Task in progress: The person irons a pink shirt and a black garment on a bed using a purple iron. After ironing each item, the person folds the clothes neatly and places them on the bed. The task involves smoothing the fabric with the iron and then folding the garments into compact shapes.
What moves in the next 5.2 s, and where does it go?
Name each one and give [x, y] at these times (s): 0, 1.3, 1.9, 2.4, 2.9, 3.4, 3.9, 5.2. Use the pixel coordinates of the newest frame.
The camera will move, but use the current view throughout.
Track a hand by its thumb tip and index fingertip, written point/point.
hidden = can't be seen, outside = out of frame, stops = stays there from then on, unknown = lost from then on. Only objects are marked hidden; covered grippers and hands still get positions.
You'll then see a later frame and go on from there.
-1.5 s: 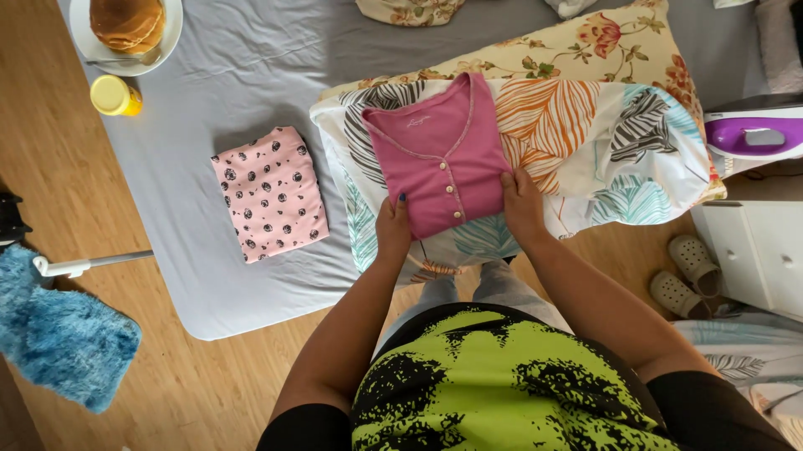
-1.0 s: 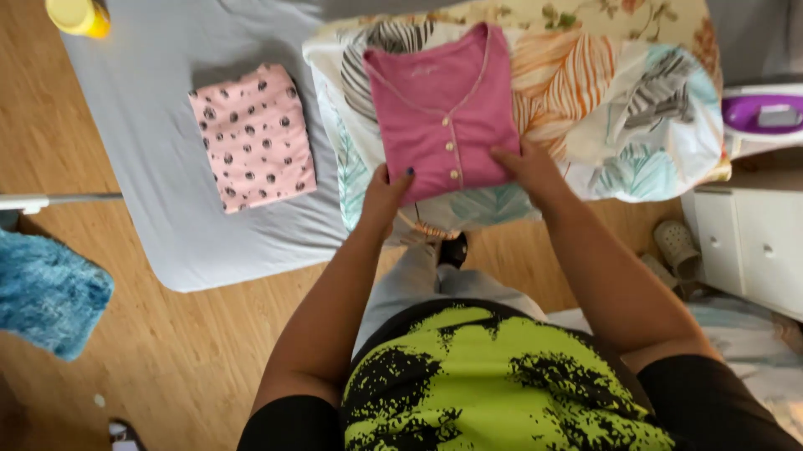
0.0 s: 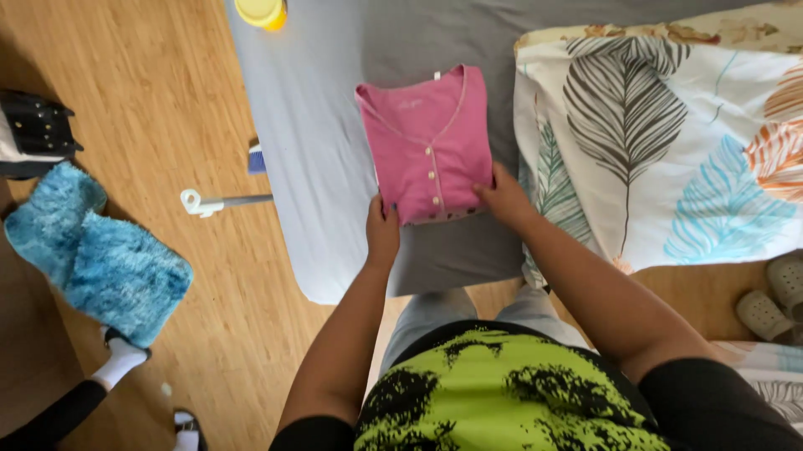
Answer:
pink buttoned shirt: [428, 148] [411, 176] stops
white leaf-print pillowcase: [678, 150] [678, 150] [668, 225] [735, 191] outside stops
left hand: [394, 207]/[388, 195] [738, 308]/[796, 276] outside outside outside outside outside outside
right hand: [474, 188]/[482, 167] [729, 325]/[794, 278] outside outside outside outside outside outside

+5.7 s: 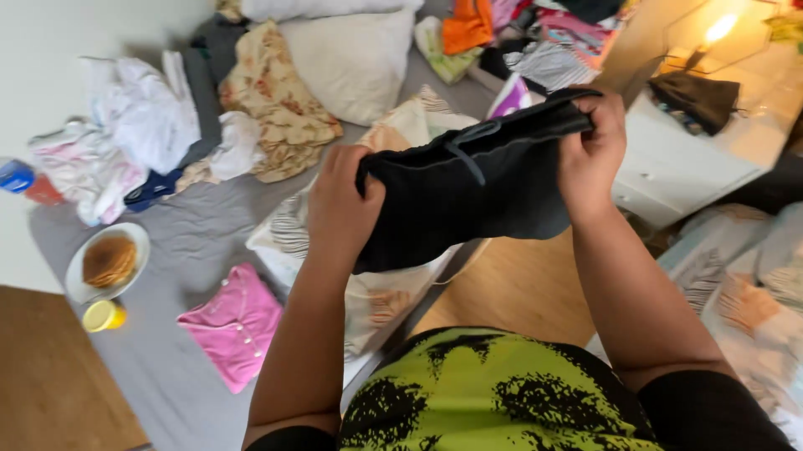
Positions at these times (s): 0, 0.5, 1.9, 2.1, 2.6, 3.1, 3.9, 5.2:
black shorts with red trim: [464, 185] [386, 176] [322, 250] stops
purple and white iron: [512, 99] [512, 99] [512, 99] [512, 99] [508, 103] [505, 108] [353, 203] [339, 215]
left hand: [369, 182]/[367, 152] [255, 219]/[264, 192] [371, 164]/[361, 133] [424, 137]/[422, 104] [493, 108]/[500, 88] [502, 107]/[503, 90] [321, 177]/[310, 161] [290, 217]/[283, 211]
right hand: [567, 120]/[569, 112] [444, 129]/[437, 106] [366, 161]/[362, 129] [424, 137]/[427, 102] [495, 122]/[501, 91] [501, 128]/[513, 98] [354, 196]/[360, 185] [337, 218]/[329, 195]

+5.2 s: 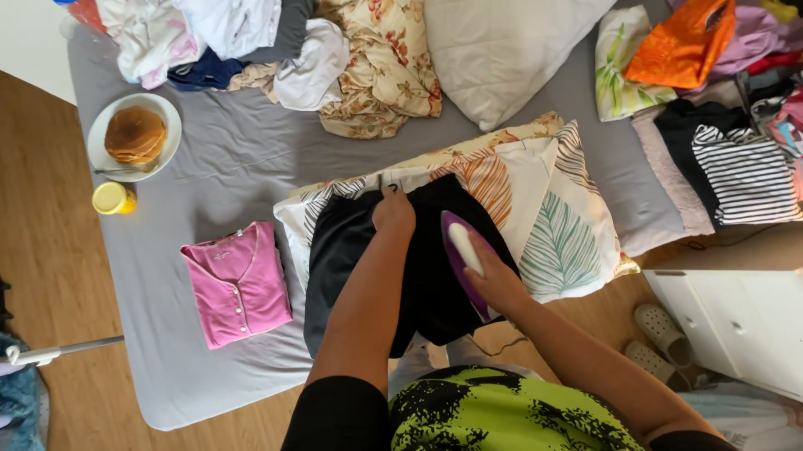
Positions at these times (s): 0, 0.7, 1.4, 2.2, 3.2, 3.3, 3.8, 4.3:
purple and white iron: [468, 263] [452, 237] [442, 257] [445, 256] [450, 256] [449, 257] [435, 242] [440, 257]
left hand: [402, 207]/[396, 192] [421, 246]/[409, 213] [411, 250]/[407, 219] [413, 249]/[412, 220] [416, 247]/[411, 217] [416, 248]/[409, 217] [418, 252]/[408, 221] [416, 254]/[409, 225]
right hand: [467, 270]/[470, 234] [450, 231]/[460, 202] [435, 254]/[440, 224] [440, 250]/[447, 221] [444, 249]/[451, 220] [442, 254]/[450, 225] [428, 234]/[435, 205] [433, 251]/[440, 221]

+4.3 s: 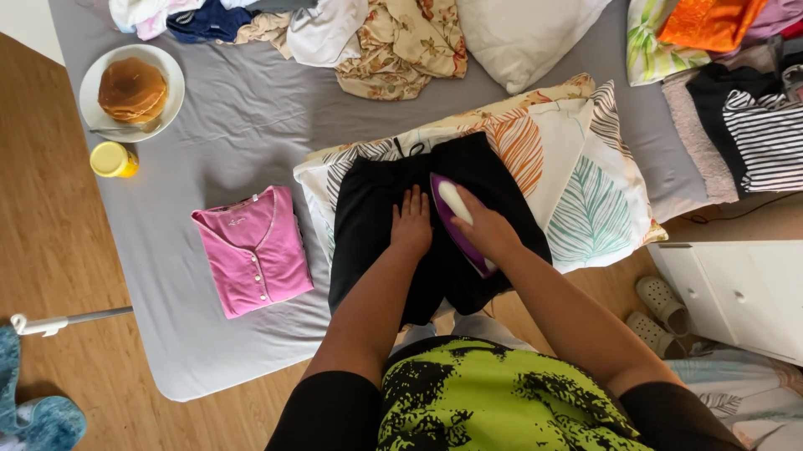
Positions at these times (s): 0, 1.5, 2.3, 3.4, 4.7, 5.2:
black shorts with red trim: [433, 231] [433, 231] [433, 231] [433, 231] [594, 164] [619, 162]
purple and white iron: [462, 224] [538, 235] [755, 207] [739, 197] stops
left hand: [430, 224]/[423, 195] [485, 210]/[483, 183] [724, 206]/[731, 183] [614, 180]/[623, 157] [560, 179]/[542, 182] [641, 186]/[606, 187]
right hand: [453, 218]/[460, 189] [539, 233]/[558, 223] [706, 233]/[730, 227] [639, 224]/[652, 200] [611, 235]/[622, 220] [642, 205]/[676, 189]

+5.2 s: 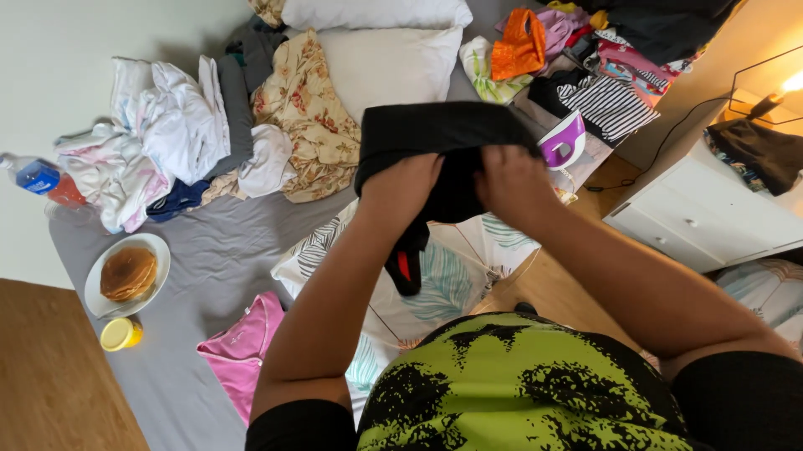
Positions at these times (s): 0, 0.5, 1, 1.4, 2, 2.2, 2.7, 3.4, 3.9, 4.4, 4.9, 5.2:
black shorts with red trim: [445, 160] [467, 170] [500, 168] [501, 163] [503, 236] [489, 221] [475, 153] [466, 179] [472, 170] [499, 213] [495, 201] [498, 207]
left hand: [443, 164]/[433, 177] [420, 163]/[411, 162] [448, 154]/[436, 146] [439, 136]/[422, 126] [483, 183]/[477, 159] [480, 162]/[474, 141] [462, 106]/[462, 86] [454, 119]/[439, 90] [439, 121]/[432, 115] [484, 205]/[461, 199] [466, 205]/[453, 204] [468, 213]/[437, 206]
right hand: [481, 179]/[493, 159] [531, 153]/[535, 143] [566, 129]/[593, 103] [576, 126]/[602, 105] [521, 177]/[541, 164] [507, 180]/[532, 164] [462, 194]/[489, 158] [463, 241]/[484, 186] [504, 179]/[494, 150] [514, 196]/[500, 171] [520, 184]/[502, 170] [533, 179]/[517, 168]

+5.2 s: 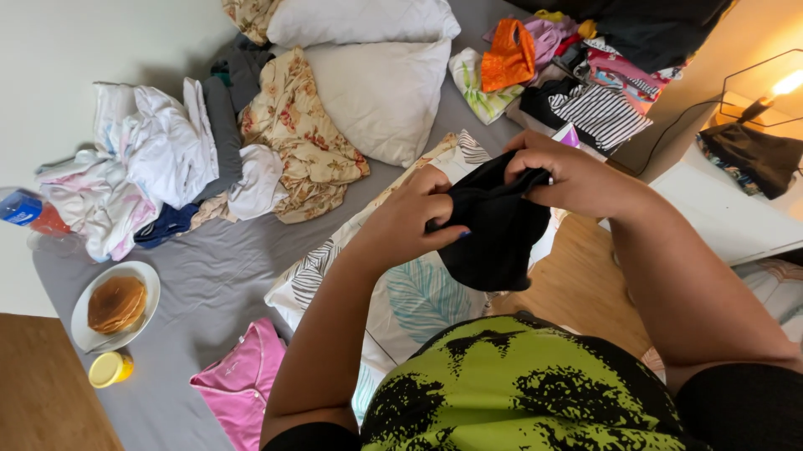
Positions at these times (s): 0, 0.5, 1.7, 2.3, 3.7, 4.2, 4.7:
black shorts with red trim: [493, 223] [505, 234] [434, 190] [395, 267] [412, 274] [429, 298] [379, 341]
left hand: [463, 232]/[432, 225] [482, 223]/[488, 208] [408, 186]/[407, 160] [373, 296]/[361, 284] [369, 326]/[363, 319] [436, 331]/[433, 326] [330, 378]/[329, 336]
right hand: [526, 194]/[510, 184] [524, 209]/[512, 194] [483, 177]/[465, 145] [447, 275]/[443, 265] [453, 265]/[466, 256] [461, 276]/[446, 286] [387, 320]/[393, 326]

